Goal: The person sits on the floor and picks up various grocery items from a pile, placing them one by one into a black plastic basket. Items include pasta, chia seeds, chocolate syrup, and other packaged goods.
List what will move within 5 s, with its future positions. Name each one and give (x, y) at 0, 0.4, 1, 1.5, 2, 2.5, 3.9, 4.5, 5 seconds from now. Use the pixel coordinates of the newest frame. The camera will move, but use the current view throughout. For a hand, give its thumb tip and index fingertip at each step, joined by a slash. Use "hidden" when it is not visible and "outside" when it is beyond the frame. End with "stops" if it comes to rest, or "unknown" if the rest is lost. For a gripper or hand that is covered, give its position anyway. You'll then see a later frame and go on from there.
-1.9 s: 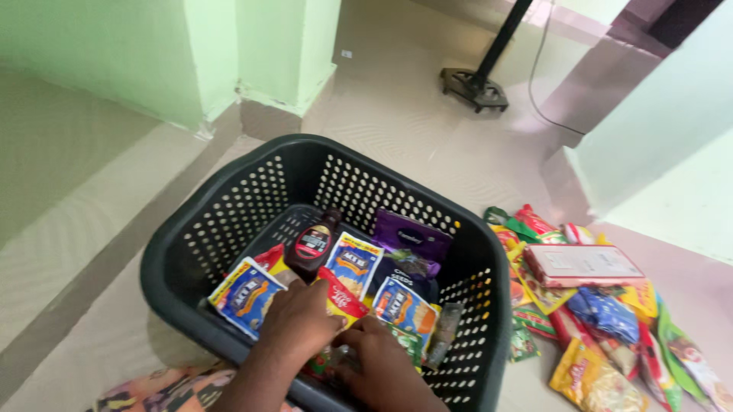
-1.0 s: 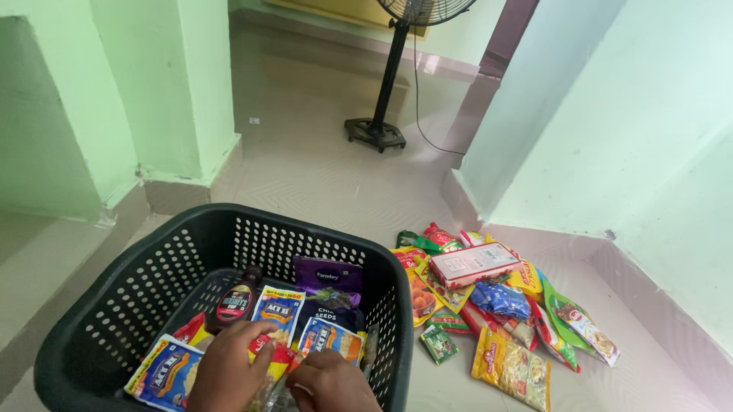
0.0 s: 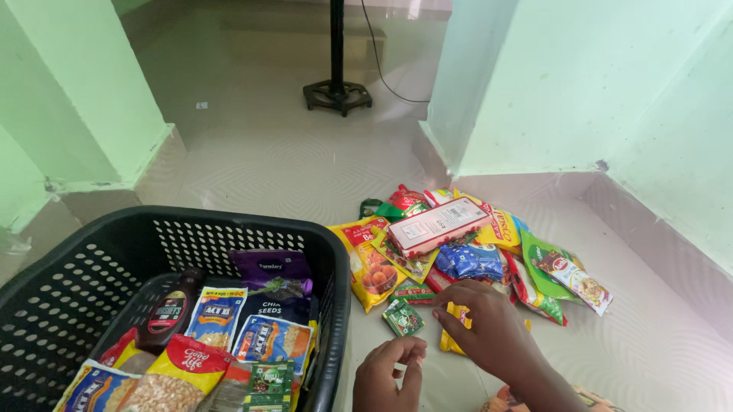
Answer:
short green sachet strip with silver back: (402, 318) (402, 318) (419, 345) (437, 316) (389, 307) (285, 358) (235, 410) (213, 400) (198, 393)
left hand: (413, 362)/(419, 344) (398, 347)/(393, 331) (412, 338)/(403, 333) (434, 325)/(421, 322) (392, 318)/(384, 313) (267, 363)/(263, 344) (217, 373)/(227, 340) (282, 374)/(287, 354) (392, 353)/(400, 335)
right hand: (439, 314)/(435, 299) (437, 319)/(438, 304) (423, 330)/(423, 317) (430, 308)/(426, 291) (397, 306)/(403, 296) (287, 375)/(284, 353) (219, 390)/(205, 384) (335, 391)/(329, 363) (494, 298)/(496, 281)

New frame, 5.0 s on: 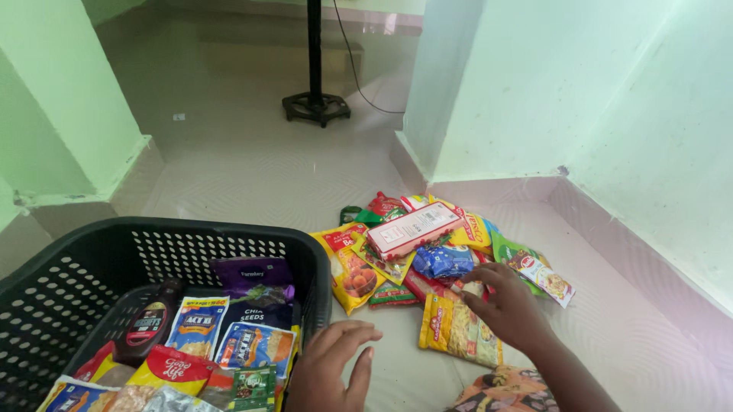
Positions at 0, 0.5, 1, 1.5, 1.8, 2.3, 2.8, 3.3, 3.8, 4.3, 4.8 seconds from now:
yellow Aashirvaad pasta packet: (460, 330) (460, 330) (460, 330) (475, 354) (465, 332) (446, 306) (409, 320) (321, 344) (264, 363) (255, 376) (258, 372)
left hand: (367, 355)/(373, 337) (448, 327)/(448, 304) (439, 341)/(422, 317) (457, 346)/(440, 327) (461, 328)/(453, 305) (441, 303)/(440, 280) (392, 317)/(340, 267) (288, 354)/(274, 307) (226, 374)/(223, 339) (253, 410)/(249, 375) (248, 377)/(249, 352)
right hand: (462, 298)/(464, 282) (464, 307)/(466, 295) (459, 309)/(460, 294) (462, 318)/(461, 293) (476, 339)/(461, 295) (454, 316)/(453, 304) (422, 315)/(414, 302) (336, 355)/(359, 293) (269, 400)/(276, 351) (266, 405)/(271, 403) (283, 394)/(279, 369)

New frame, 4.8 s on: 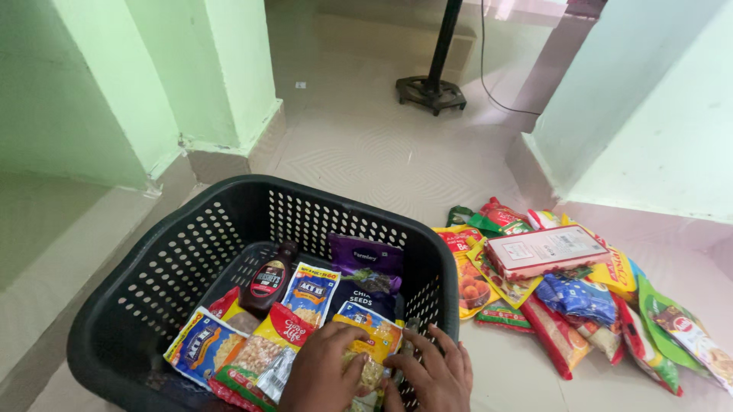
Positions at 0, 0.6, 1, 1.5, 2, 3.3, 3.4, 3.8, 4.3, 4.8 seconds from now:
pink floral box: (547, 250) (547, 250) (547, 250) (547, 250) (553, 251) (541, 289) (544, 295) (540, 309) (503, 309) (426, 304)
left hand: (363, 359)/(365, 333) (343, 339)/(354, 329) (366, 323)/(379, 317) (523, 320)/(540, 310) (564, 279)/(569, 270) (576, 305)/(560, 287) (584, 326)/(564, 295) (560, 338)/(538, 306) (495, 296)/(483, 280) (371, 292)/(354, 268)
right hand: (390, 386)/(391, 360) (404, 386)/(396, 378) (448, 374)/(435, 360) (611, 296)/(602, 290) (603, 297)/(594, 293) (618, 282)/(594, 288) (628, 283)/(600, 283) (628, 289)/(610, 285) (633, 296)/(608, 286) (538, 325)/(513, 320)

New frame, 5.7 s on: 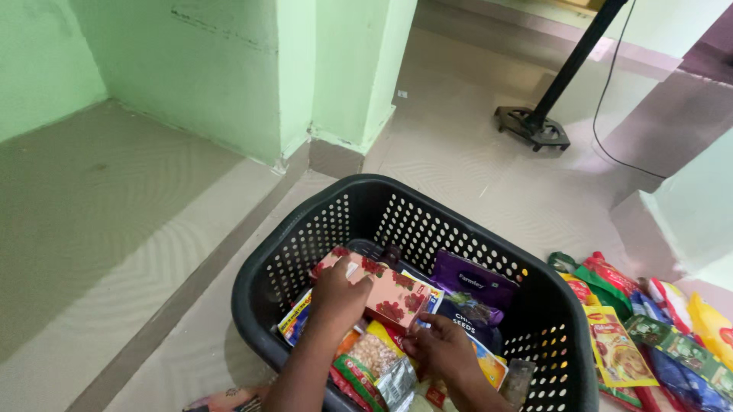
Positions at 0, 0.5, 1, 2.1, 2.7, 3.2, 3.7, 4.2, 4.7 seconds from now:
pink floral box: (373, 287) (358, 288) stops
green two-sachet coffee strip: hidden hidden outside outside outside outside outside (448, 370) (491, 397)
left hand: (367, 279)/(345, 257) (398, 304)/(392, 288) (471, 339)/(463, 305) outside outside outside outside (450, 379)/(432, 348) (510, 385)/(504, 362)
right hand: (418, 325)/(414, 319) (426, 334)/(423, 326) outside/(645, 410) outside outside outside outside outside outside

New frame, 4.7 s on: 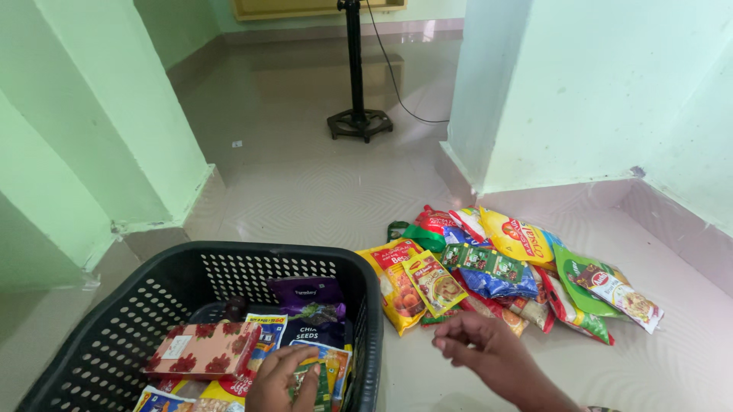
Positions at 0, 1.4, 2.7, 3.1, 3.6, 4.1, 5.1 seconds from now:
green two-sachet coffee strip: (309, 387) hidden (330, 376) hidden hidden hidden hidden
green three-sachet coffee strip: (482, 261) (491, 274) (459, 333) (353, 355) (338, 388) (336, 388) (348, 361)
left hand: (318, 368)/(316, 349) (502, 304)/(487, 292) (454, 357)/(435, 290) (328, 385)/(342, 341) outside/(320, 398) (319, 407)/(322, 379) (466, 328)/(469, 316)
right hand: (445, 346)/(441, 339) (524, 304)/(526, 271) (468, 335)/(458, 298) (372, 397)/(370, 337) (360, 411)/(354, 395) outside/(351, 403) (502, 318)/(500, 293)

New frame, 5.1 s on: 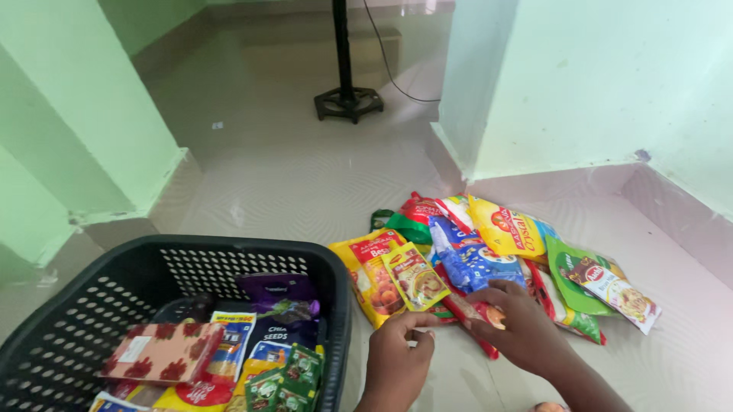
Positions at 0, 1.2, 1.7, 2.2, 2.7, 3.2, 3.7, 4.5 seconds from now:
yellow Maggi ketchup pouch: (416, 276) (443, 314) (421, 335) (304, 383) (299, 395) (292, 404) (286, 399) (286, 399)
yellow besan flour packet: (372, 275) (372, 275) (372, 275) (372, 275) (372, 275) (372, 275) (372, 275) (391, 274)
left hand: (430, 338)/(435, 323) (441, 329)/(414, 285) (394, 369)/(377, 307) (276, 392)/(280, 367) (277, 399)/(284, 376) (272, 403)/(279, 383) (382, 345)/(389, 332) (398, 306)/(360, 297)
right hand: (471, 326)/(471, 296) (463, 302)/(466, 302) (435, 337)/(435, 288) (341, 408)/(321, 379) outside/(307, 409) outside (428, 339)/(423, 312) (469, 303)/(469, 283)

